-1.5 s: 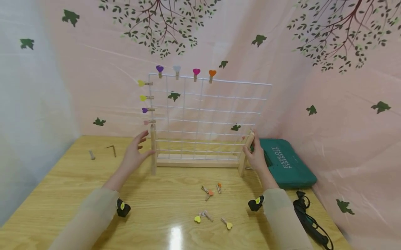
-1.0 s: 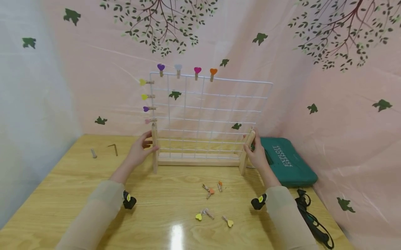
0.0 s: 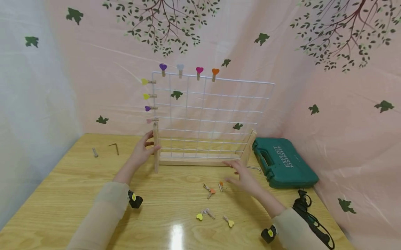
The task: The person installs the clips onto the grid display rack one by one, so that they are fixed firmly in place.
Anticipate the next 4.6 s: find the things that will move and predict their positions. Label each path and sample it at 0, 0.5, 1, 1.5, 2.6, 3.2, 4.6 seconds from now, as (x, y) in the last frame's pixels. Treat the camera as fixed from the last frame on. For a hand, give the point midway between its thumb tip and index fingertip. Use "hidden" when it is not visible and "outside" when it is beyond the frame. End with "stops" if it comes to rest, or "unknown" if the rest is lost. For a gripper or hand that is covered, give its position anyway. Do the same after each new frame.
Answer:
orange heart clip: (221, 186) (220, 187) (219, 185) (227, 136) (233, 77) stops
yellow heart clip: (206, 187) (206, 187) (206, 187) (206, 187) (206, 187) (206, 187) (208, 178)
right hand: (224, 170) (220, 183) (218, 180) (227, 134) (232, 72) (223, 104) (206, 175)

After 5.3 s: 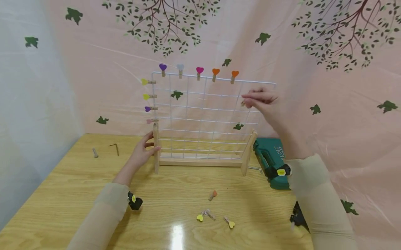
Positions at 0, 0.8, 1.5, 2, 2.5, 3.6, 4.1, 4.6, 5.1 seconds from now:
yellow heart clip: (244, 103) (252, 79) stops
orange heart clip: (214, 195) (214, 195) (214, 195) (214, 195) (212, 195) (260, 97) (269, 78) stops
right hand: (245, 99) (253, 72) (239, 104) (214, 178) (212, 195) (263, 93) (271, 70) (268, 73) (252, 101)

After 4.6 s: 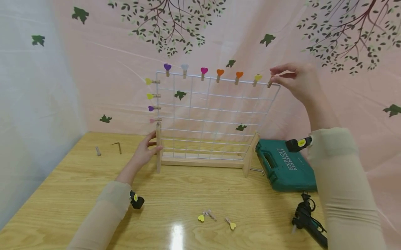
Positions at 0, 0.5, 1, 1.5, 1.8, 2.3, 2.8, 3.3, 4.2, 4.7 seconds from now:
yellow heart clip: (202, 217) (202, 217) (202, 217) (202, 217) (200, 217) (204, 204) (224, 159) (270, 116) (279, 96) (280, 98)
right hand: (272, 74) (256, 103) (211, 179) (200, 218) (198, 222) (202, 209) (227, 160) (275, 114) (285, 94) (281, 103)

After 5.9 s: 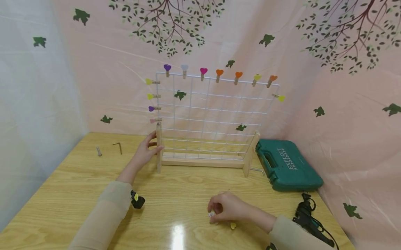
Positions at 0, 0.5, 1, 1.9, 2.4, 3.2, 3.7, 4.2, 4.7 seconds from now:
white heart clip: (213, 216) (226, 186) (240, 152) (278, 111) (273, 110) stops
right hand: (210, 217) (211, 200) (238, 151) (281, 110) (274, 108) (261, 131) (231, 187) (229, 220) (229, 224)

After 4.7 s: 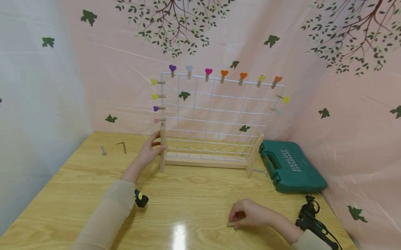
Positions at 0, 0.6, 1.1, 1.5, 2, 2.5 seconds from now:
yellow heart clip: (232, 224) (239, 186) (269, 143) (277, 132) (273, 124) (270, 124)
right hand: (232, 224) (240, 186) (269, 143) (279, 130) (276, 125) (273, 124)

